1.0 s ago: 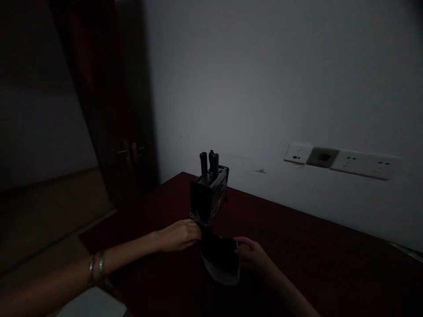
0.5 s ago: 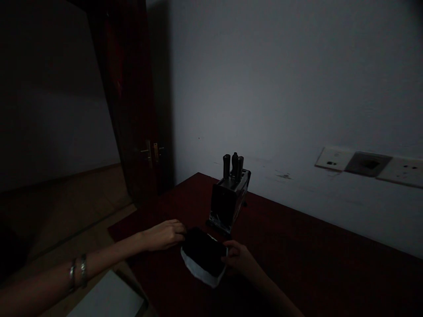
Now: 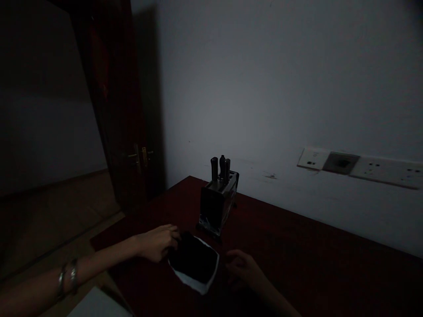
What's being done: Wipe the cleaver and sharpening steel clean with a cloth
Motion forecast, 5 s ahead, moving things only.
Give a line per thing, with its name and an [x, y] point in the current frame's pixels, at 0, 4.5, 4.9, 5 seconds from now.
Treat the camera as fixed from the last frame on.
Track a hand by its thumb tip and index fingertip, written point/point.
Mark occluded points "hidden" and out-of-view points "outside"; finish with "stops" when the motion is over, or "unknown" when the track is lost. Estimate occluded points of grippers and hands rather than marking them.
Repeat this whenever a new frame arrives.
black and white cloth: [194, 262] [202, 268] stops
steel cleaver with black handle: [215, 173] [213, 148] [210, 132] [210, 128]
left hand: [169, 246]/[178, 251] [218, 126]/[219, 126] [214, 101]/[216, 103] [215, 94]/[218, 97]

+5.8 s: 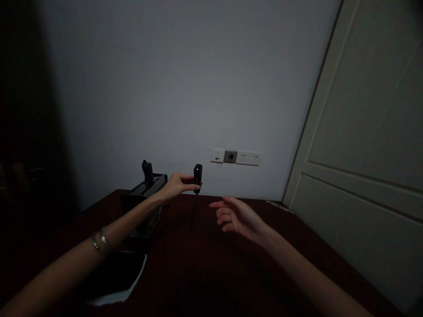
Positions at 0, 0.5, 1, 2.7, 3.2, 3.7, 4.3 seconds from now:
black and white cloth: [118, 278] [118, 278] [118, 278] [127, 278] [115, 278] [141, 263] [209, 220]
steel cleaver with black handle: [196, 192] [213, 205] [219, 215] [221, 211] [218, 220] [218, 224] [220, 237]
left hand: [200, 188]/[202, 182] [216, 206]/[220, 199] [216, 214]/[223, 207] [142, 250]/[153, 252] [100, 265]/[98, 266] [138, 254]/[138, 254] [207, 200]/[213, 192]
right hand: [222, 198]/[211, 206] [222, 203]/[210, 214] [221, 206]/[215, 211] [228, 216]/[228, 218] [227, 230]/[224, 232] [226, 233]/[224, 237] [223, 237]/[220, 246]

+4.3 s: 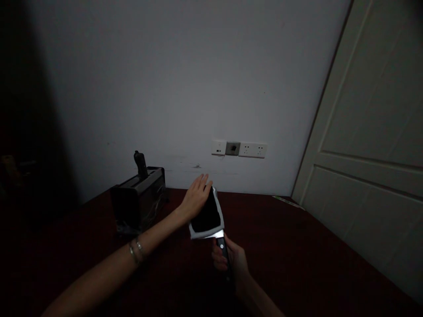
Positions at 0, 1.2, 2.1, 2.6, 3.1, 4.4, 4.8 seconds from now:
black and white cloth: [207, 216] [210, 205] [212, 209] [211, 211] [207, 209] [207, 215] [202, 210]
left hand: [205, 193]/[212, 184] [220, 204]/[216, 187] [222, 208]/[219, 189] [222, 211]/[221, 190] [221, 211]/[223, 197] [228, 222]/[226, 199] [222, 215]/[220, 193]

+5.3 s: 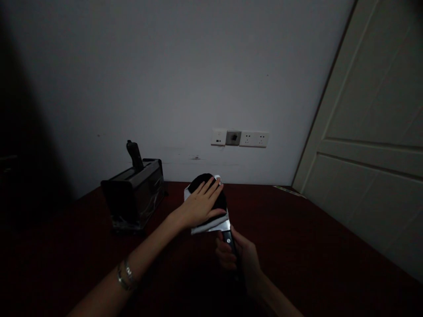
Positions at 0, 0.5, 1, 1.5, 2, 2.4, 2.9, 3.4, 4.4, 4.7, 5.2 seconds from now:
black and white cloth: [206, 203] [203, 200] [207, 206] [211, 212] [202, 206] [193, 196] [202, 203] [188, 177] [195, 194] [212, 206] [211, 200]
steel cleaver with black handle: [221, 226] [217, 227] [220, 232] [225, 227] [220, 224] [209, 226] [217, 226] [210, 218] [210, 231] [221, 226] [221, 226]
left hand: [227, 215]/[225, 187] [222, 212]/[220, 184] [227, 216]/[226, 189] [229, 217]/[229, 194] [218, 211]/[219, 189] [210, 199]/[210, 179] [220, 207]/[211, 179] [187, 175]/[187, 170] [221, 208]/[220, 182] [223, 210]/[227, 192] [225, 219]/[232, 195]
right hand: [229, 227]/[222, 238] [226, 230]/[221, 242] [225, 230]/[220, 245] [229, 225]/[228, 241] [226, 228]/[222, 239] [224, 234]/[218, 248] [227, 230]/[221, 242] [225, 230]/[219, 244] [223, 233]/[215, 250] [228, 228]/[222, 242] [228, 228]/[220, 242]

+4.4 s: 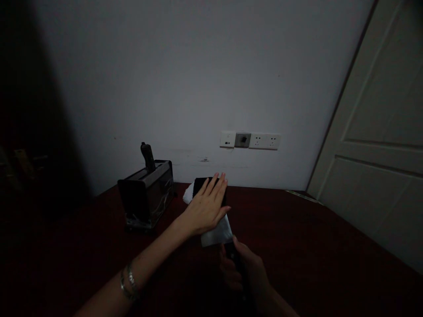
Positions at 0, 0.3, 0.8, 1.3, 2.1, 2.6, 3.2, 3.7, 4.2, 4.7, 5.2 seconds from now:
black and white cloth: [206, 195] [222, 207] [221, 201] [222, 201] [203, 184] [214, 192] [210, 187] [226, 204] [222, 198] [212, 191] [219, 196]
steel cleaver with black handle: [220, 232] [231, 228] [231, 228] [232, 229] [223, 222] [234, 213] [225, 220] [237, 215] [231, 222] [220, 230] [223, 229]
left hand: [231, 210]/[230, 183] [234, 212]/[238, 194] [236, 221]/[243, 197] [238, 219]/[245, 199] [215, 194]/[219, 176] [224, 211]/[233, 195] [218, 201]/[228, 190] [231, 226]/[246, 219] [230, 222]/[243, 206] [222, 209]/[233, 194] [230, 213]/[239, 204]
right hand: [234, 235]/[225, 253] [239, 230]/[232, 245] [239, 231]/[231, 245] [239, 232]/[233, 247] [240, 235]/[232, 250] [244, 226]/[241, 237] [239, 231]/[235, 245] [247, 225]/[243, 235] [242, 229]/[235, 242] [234, 237]/[226, 253] [235, 237]/[227, 252]

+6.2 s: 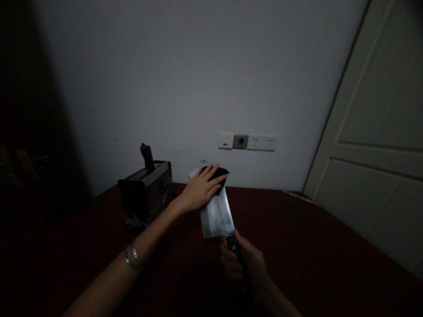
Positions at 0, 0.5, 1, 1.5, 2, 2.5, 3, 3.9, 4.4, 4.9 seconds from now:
black and white cloth: [210, 178] [211, 188] [221, 205] [231, 202] [232, 201] [226, 193] [216, 179] [201, 215] [205, 230] [204, 235]
steel cleaver with black handle: [219, 219] [226, 212] [231, 211] [226, 212] [228, 212] [230, 217] [225, 216] [230, 209] [228, 208] [227, 198]
left hand: [220, 188]/[228, 176] [217, 202]/[227, 191] [226, 229]/[240, 215] [239, 223]/[251, 209] [241, 218]/[251, 205] [234, 213]/[246, 200] [221, 195]/[232, 184] [205, 208]/[208, 197] [214, 229]/[217, 222] [210, 211]/[203, 223]
right hand: [233, 231]/[226, 246] [239, 227]/[233, 239] [242, 225]/[236, 235] [239, 228]/[232, 243] [240, 227]/[233, 239] [240, 226]/[235, 239] [239, 228]/[234, 242] [241, 222]/[236, 233] [239, 218]/[234, 228] [231, 206]/[228, 214]

